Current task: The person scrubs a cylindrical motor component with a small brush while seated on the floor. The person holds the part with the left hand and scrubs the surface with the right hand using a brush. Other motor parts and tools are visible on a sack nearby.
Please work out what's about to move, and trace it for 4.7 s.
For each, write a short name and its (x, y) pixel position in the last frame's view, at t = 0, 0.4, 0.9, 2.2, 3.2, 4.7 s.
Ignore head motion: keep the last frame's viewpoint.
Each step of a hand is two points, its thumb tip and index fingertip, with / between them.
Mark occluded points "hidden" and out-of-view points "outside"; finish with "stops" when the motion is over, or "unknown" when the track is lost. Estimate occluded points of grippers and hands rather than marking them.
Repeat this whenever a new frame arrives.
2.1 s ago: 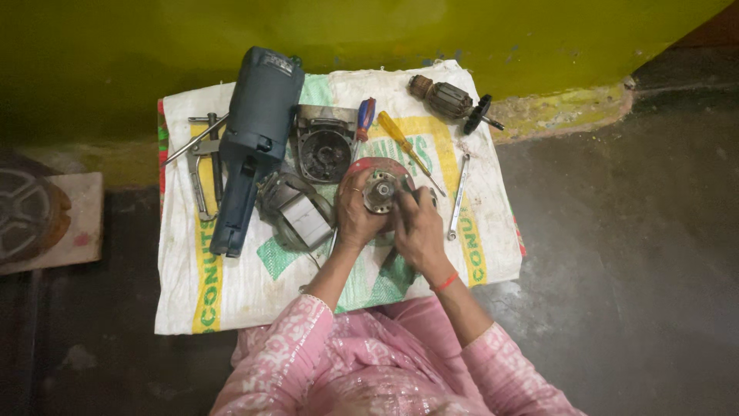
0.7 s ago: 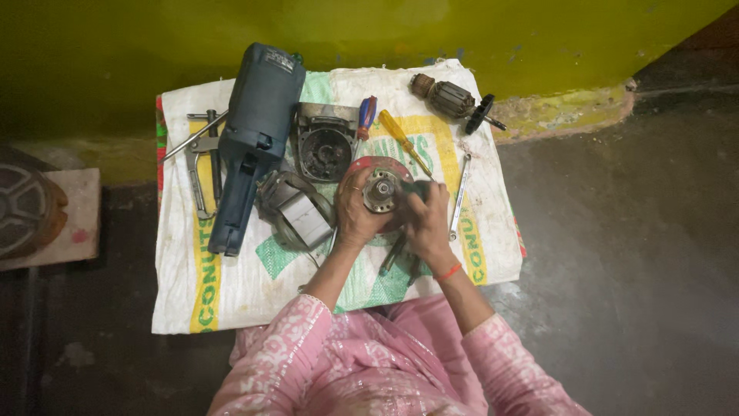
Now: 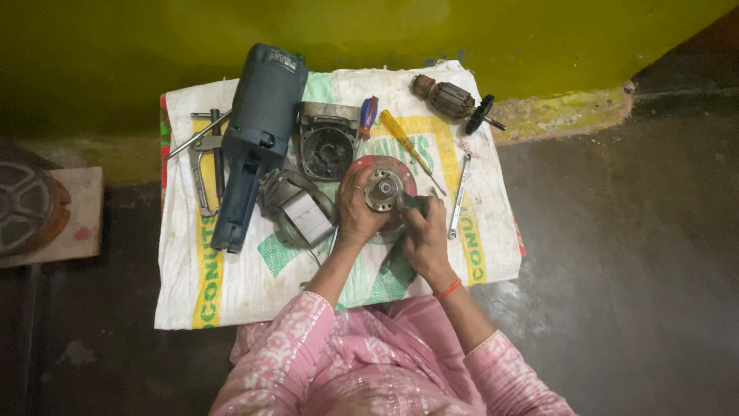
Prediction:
small dark green abrasive scrubber: (415, 203) (446, 191) (411, 186) (414, 191) (407, 173) (442, 186)
right hand: (410, 227)/(401, 204) (422, 190)/(438, 176) (402, 185)/(407, 196) (402, 185)/(411, 198) (400, 176)/(410, 183) (435, 186)/(436, 190)

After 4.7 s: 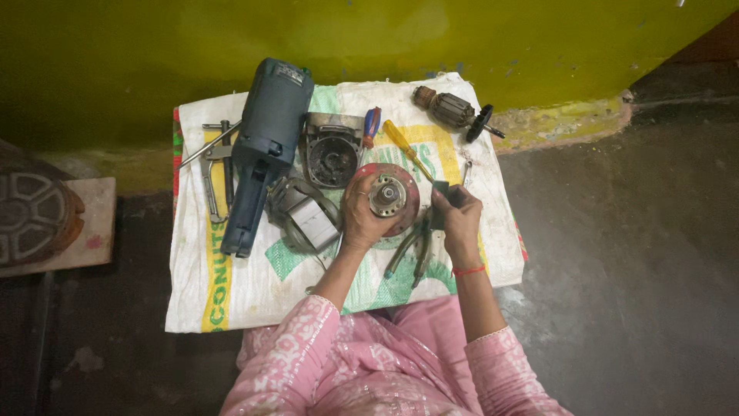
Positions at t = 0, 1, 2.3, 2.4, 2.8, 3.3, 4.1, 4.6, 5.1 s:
small dark green abrasive scrubber: (442, 191) (412, 199) (414, 198) (410, 188) (410, 189) (411, 188) (412, 188) (411, 188) (415, 194)
right hand: (435, 191)/(436, 194) (404, 190)/(412, 196) (404, 197)/(411, 199) (402, 187)/(410, 192) (402, 186)/(411, 191) (402, 184)/(412, 192) (404, 186)/(412, 191) (402, 183)/(411, 190) (404, 189)/(409, 197)

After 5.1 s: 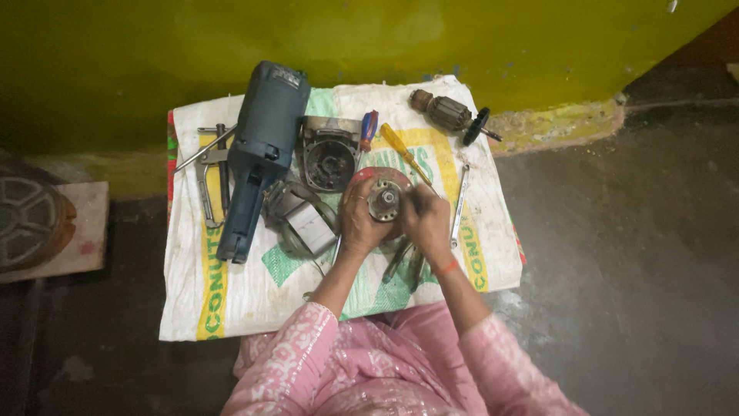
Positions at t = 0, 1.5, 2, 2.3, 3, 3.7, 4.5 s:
right hand: (402, 193)/(408, 200) (404, 197)/(406, 190) (409, 226)/(400, 197) (410, 220)/(402, 199) (399, 224)/(399, 194) (405, 189)/(409, 190) (399, 189)/(409, 199)

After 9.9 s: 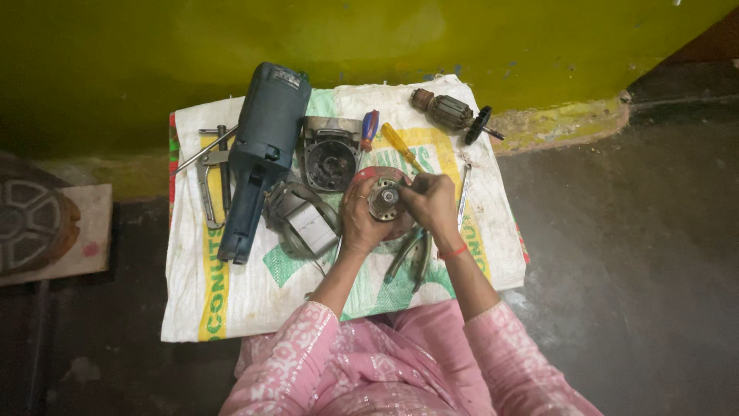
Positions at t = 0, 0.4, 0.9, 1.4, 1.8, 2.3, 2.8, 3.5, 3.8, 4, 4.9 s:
small dark green abrasive scrubber: (415, 184) (410, 185) (409, 180) (434, 201) (426, 202) (432, 200) (415, 207) (416, 209) (421, 194) (420, 196) (428, 199)
left hand: (398, 209)/(375, 176) (397, 209)/(374, 177) (396, 211)/(372, 177) (408, 212)/(366, 181) (406, 221)/(394, 167) (406, 212)/(377, 174) stops
right hand: (402, 189)/(407, 198) (397, 187)/(403, 198) (395, 183)/(404, 195) (432, 201)/(432, 210) (424, 209)/(423, 200) (420, 194)/(420, 197) (403, 197)/(410, 208) (404, 201)/(409, 212) (410, 187)/(412, 195) (402, 190)/(404, 201) (419, 186)/(417, 196)

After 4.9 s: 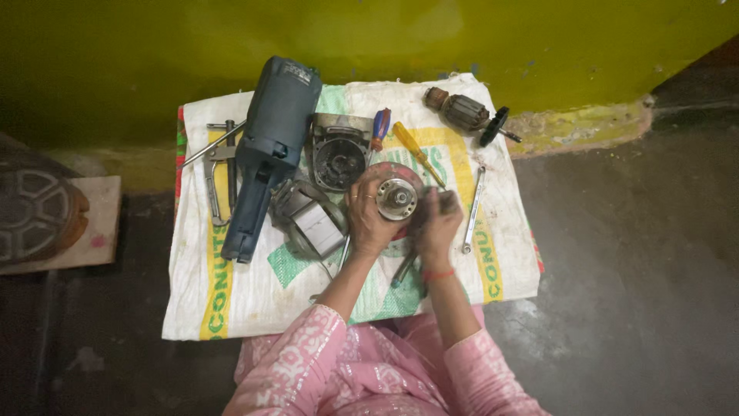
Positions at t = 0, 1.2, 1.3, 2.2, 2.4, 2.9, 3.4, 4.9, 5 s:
small dark green abrasive scrubber: (442, 201) (428, 201) (429, 199) (440, 198) (459, 201) (423, 210) (429, 194) (424, 197) (424, 201)
right hand: (433, 188)/(430, 198) (417, 191)/(422, 206) (419, 181)/(424, 196) (428, 186)/(430, 201) (442, 194)/(440, 195) (415, 199)/(423, 207) (415, 200)/(420, 204) (421, 220)/(413, 206) (425, 216)/(418, 203)

